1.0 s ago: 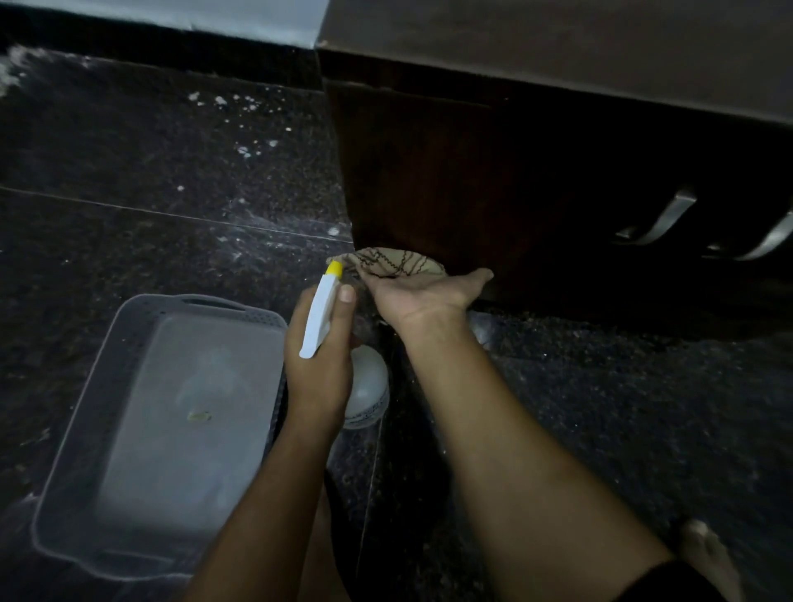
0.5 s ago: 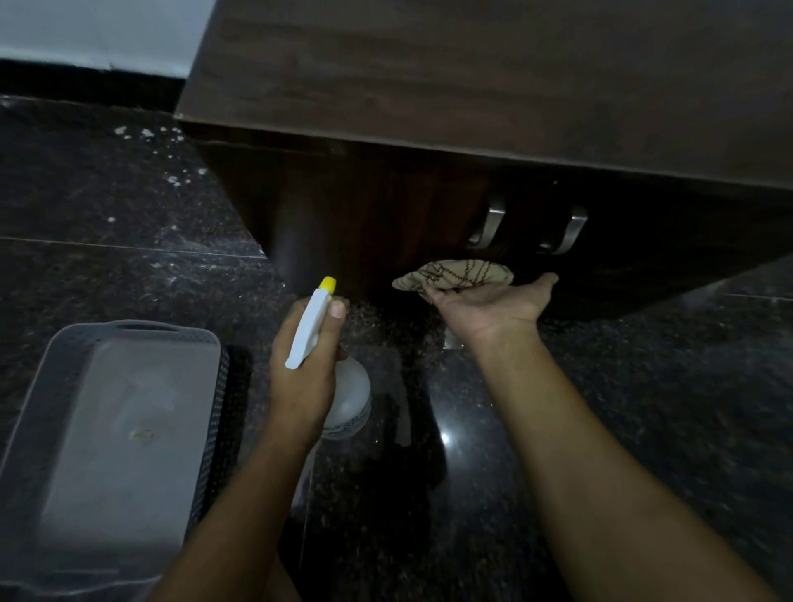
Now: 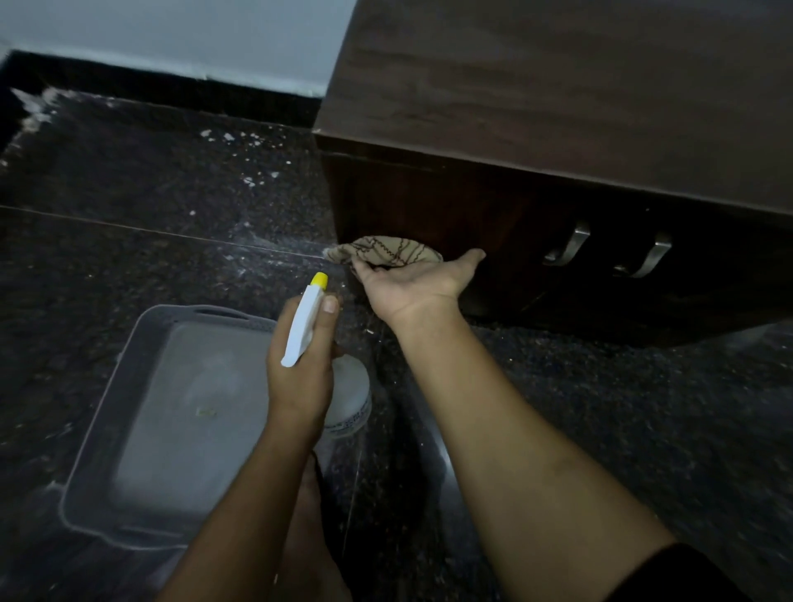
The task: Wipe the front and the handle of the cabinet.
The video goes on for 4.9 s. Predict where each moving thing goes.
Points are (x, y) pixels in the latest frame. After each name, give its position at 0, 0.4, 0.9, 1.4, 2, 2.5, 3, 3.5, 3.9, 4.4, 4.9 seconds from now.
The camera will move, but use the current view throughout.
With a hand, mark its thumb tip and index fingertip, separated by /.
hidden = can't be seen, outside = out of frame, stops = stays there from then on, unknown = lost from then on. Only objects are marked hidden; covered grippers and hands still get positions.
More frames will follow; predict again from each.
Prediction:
spray bottle with yellow nozzle: (325, 357) (304, 347) (376, 337) (301, 330) (406, 319) (546, 331) (602, 352) (658, 378) (650, 380) (609, 396) (476, 415)
beige checked cloth: (389, 253) (390, 237) (515, 212) (375, 167) (601, 198) (682, 200) outside outside outside outside (651, 313)
left hand: (325, 298)/(332, 310) (308, 281)/(320, 292) (387, 250)/(407, 237) (301, 242)/(320, 242) (421, 210)/(447, 197) (582, 241)/(586, 249) (644, 269)/(651, 275) (700, 296)/(711, 302) (692, 305)/(697, 312) (661, 333)/(644, 338) (547, 332)/(522, 340)
right hand: (475, 234)/(397, 237) (513, 213)/(414, 222) (675, 156)/(529, 188) (521, 85)/(390, 144) outside/(619, 177) outside/(684, 176) outside outside outside outside/(789, 315) (673, 293)/(646, 283)

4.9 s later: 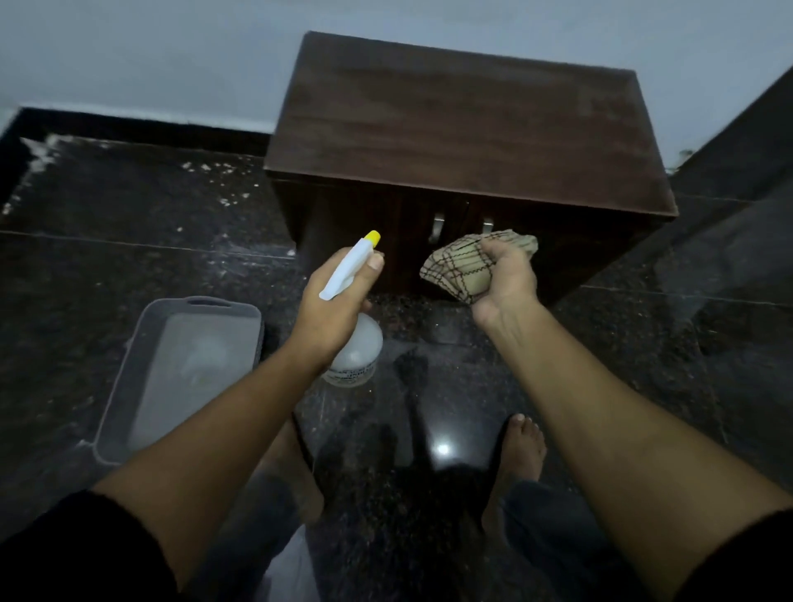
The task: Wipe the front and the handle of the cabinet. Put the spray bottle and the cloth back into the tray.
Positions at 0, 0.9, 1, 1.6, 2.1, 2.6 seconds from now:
spray bottle with yellow nozzle: (351, 310) (105, 370) (95, 381) (110, 403) (133, 397) (153, 404)
beige checked cloth: (471, 262) (210, 272) (200, 288) (184, 338) (185, 353) (193, 357)
left hand: (376, 261)/(377, 273) (92, 325)/(104, 325) (87, 340)/(92, 336) (76, 382)/(89, 379) (127, 378)/(114, 388) (162, 400)/(153, 399)
right hand: (475, 248)/(471, 245) (198, 264)/(199, 257) (190, 279)/(192, 272) (180, 332)/(180, 327) (191, 352)/(196, 345) (217, 351)/(208, 349)

